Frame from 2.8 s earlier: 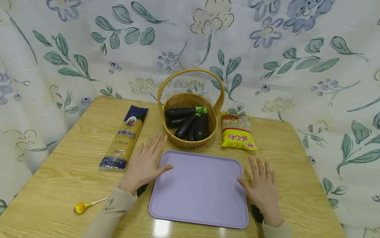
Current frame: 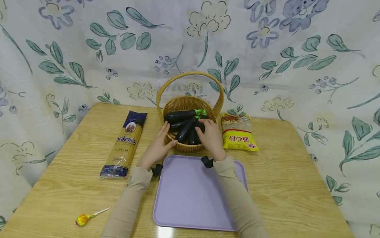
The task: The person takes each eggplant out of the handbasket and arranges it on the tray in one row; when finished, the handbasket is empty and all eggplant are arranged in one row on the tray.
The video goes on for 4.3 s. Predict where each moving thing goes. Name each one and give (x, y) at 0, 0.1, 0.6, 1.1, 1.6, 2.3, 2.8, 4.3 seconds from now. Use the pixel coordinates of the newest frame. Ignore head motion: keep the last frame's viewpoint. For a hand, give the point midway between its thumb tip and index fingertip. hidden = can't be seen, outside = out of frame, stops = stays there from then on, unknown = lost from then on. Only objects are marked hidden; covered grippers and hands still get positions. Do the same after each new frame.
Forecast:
dark purple eggplant: (201, 127) (201, 127) (196, 128) (192, 127) (193, 125) (194, 125) (198, 126) (190, 160)
right hand: (193, 124) (193, 123) (189, 123) (186, 123) (188, 119) (190, 119) (193, 121) (186, 153)

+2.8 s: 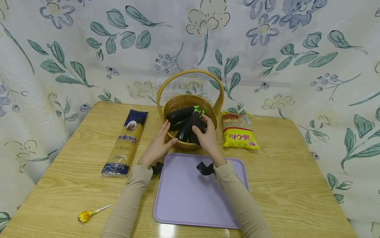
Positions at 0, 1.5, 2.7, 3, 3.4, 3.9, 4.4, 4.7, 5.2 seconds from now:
dark purple eggplant: (198, 124) (189, 157) (171, 178) (166, 179) (168, 180) stops
right hand: (193, 120) (186, 151) (167, 167) (165, 168) (166, 170) (170, 168) (173, 162) (177, 153) (186, 137)

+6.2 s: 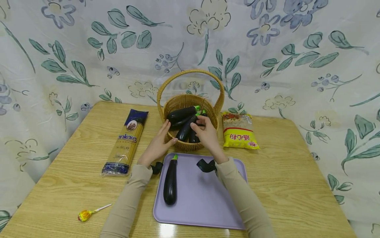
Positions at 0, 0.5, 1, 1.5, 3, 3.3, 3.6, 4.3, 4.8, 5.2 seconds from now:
right hand: (190, 120) (189, 115) (187, 111) (186, 108) (179, 105) (176, 105) (172, 106) (171, 109) (176, 110) (178, 112)

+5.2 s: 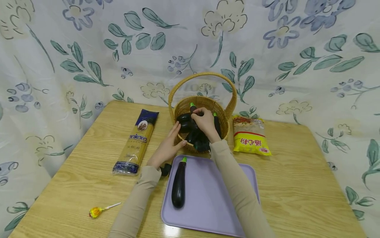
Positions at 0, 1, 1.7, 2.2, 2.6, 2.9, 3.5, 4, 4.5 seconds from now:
dark purple eggplant: (195, 117) (194, 126) (194, 142) (194, 151) (197, 160) (197, 165) (199, 173) (199, 175) (197, 179)
right hand: (189, 114) (189, 125) (190, 139) (191, 148) (193, 157) (193, 162) (195, 170) (193, 173) (190, 177)

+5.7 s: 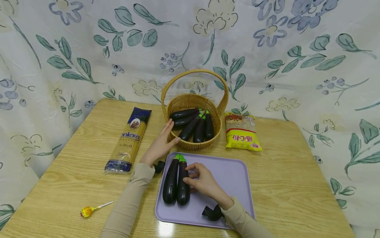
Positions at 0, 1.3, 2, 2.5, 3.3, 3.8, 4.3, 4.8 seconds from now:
right hand: (180, 175) (194, 143) (197, 127) (197, 119) (198, 114) (198, 114) (198, 115) (198, 118)

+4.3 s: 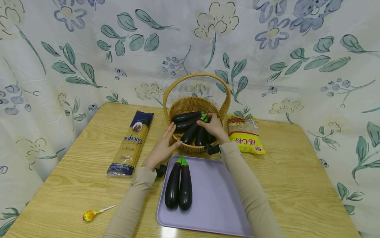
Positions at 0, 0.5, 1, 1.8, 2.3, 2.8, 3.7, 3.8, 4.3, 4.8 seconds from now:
dark purple eggplant: (210, 130) (207, 130) (204, 130) (202, 130) (201, 126) (204, 127) (204, 134) (204, 136) (205, 141) (206, 146)
right hand: (199, 117) (200, 121) (198, 123) (200, 118) (199, 115) (202, 117) (202, 123) (202, 125) (202, 130) (203, 135)

